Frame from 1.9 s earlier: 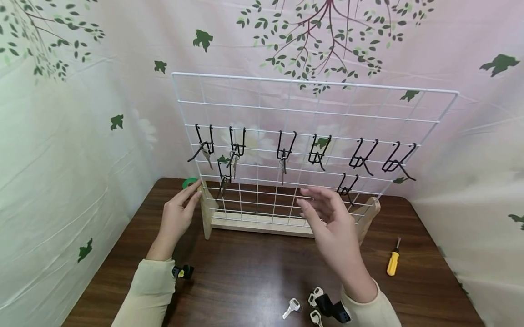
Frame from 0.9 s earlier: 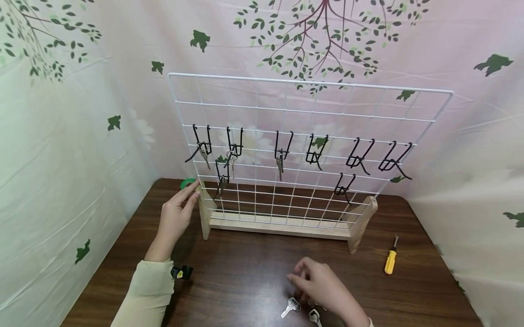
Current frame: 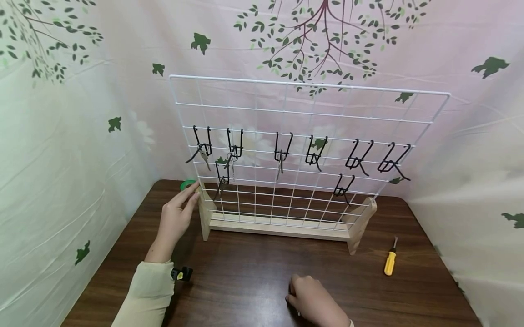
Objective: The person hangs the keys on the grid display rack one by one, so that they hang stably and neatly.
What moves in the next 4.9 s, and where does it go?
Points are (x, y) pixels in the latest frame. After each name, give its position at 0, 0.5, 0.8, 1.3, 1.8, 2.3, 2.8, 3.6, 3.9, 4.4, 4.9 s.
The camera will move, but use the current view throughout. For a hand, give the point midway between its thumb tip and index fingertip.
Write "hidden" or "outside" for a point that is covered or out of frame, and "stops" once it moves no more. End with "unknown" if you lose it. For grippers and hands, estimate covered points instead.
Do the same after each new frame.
silver key with ring: hidden hidden hidden hidden (287, 287) (285, 289) (284, 289) (282, 264) (300, 242) (317, 217) (323, 216)
right hand: (292, 301) (294, 296) (294, 296) (291, 290) (291, 292) (289, 292) (281, 287) (285, 255) (306, 231) (330, 204) (340, 202)

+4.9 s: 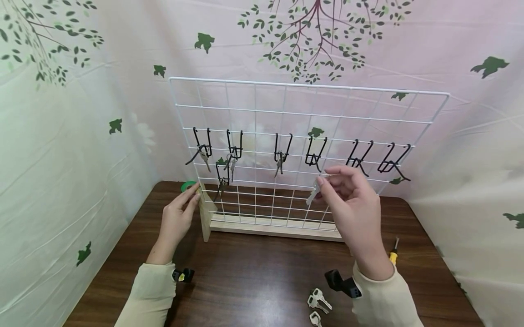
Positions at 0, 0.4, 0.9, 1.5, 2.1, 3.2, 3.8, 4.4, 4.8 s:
silver key with ring: (314, 191) (308, 194) (306, 184) (313, 172) (310, 157) stops
silver key with ring: (321, 297) (321, 297) (321, 297) (321, 297) (321, 297) (314, 265) stops
left hand: (199, 190) (196, 191) (197, 191) (201, 189) (205, 179) stops
right hand: (327, 177) (321, 178) (319, 172) (327, 165) (328, 210) (318, 268) (316, 271) stops

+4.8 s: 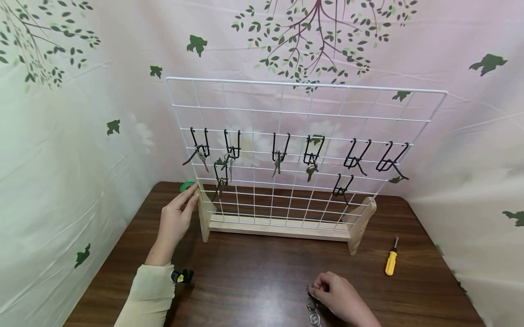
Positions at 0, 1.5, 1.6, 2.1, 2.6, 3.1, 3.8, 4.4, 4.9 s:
silver key with ring: (312, 291) (351, 215) (354, 209) (361, 192) (356, 180) (348, 167) stops
silver key with ring: (312, 304) (312, 304) (312, 304) (312, 304) (312, 304) (312, 304) (312, 304) (312, 304) (311, 286)
right hand: (317, 296) (352, 208) (356, 202) (365, 187) (359, 175) (352, 169) (354, 205) (319, 284) (314, 293)

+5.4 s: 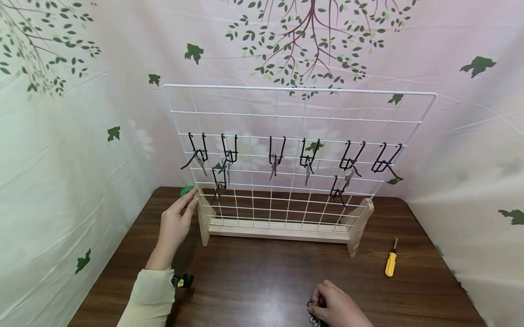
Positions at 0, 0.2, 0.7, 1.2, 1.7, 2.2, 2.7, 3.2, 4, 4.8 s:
silver key with ring: (312, 304) (312, 304) (308, 308) (310, 301) (310, 293) (323, 252) (336, 232) (337, 227) (335, 218) (340, 214)
right hand: (316, 311) (316, 312) (315, 314) (316, 304) (311, 289) (334, 249) (346, 229) (347, 223) (340, 219) (354, 220)

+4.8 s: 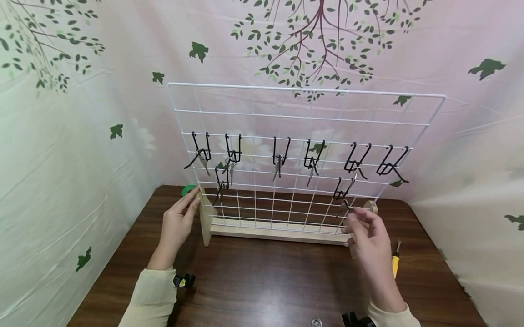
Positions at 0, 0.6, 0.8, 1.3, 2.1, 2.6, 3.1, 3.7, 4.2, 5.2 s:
silver key with ring: (317, 323) (317, 323) (317, 323) (317, 323) (314, 319) (313, 316) (308, 312) hidden hidden (311, 310)
right hand: (357, 214) (340, 255) (325, 292) outside (318, 324) (313, 325) (312, 319) (319, 312) (316, 311) (311, 309)

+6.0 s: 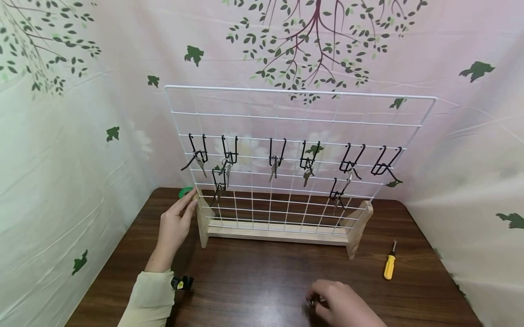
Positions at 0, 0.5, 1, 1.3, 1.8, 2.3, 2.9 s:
silver key with ring: (312, 302) (313, 290) (318, 278) (327, 276) (371, 248) (412, 215) (412, 204)
right hand: (315, 309) (315, 294) (320, 281) (327, 280) (373, 245) (416, 212) (419, 199)

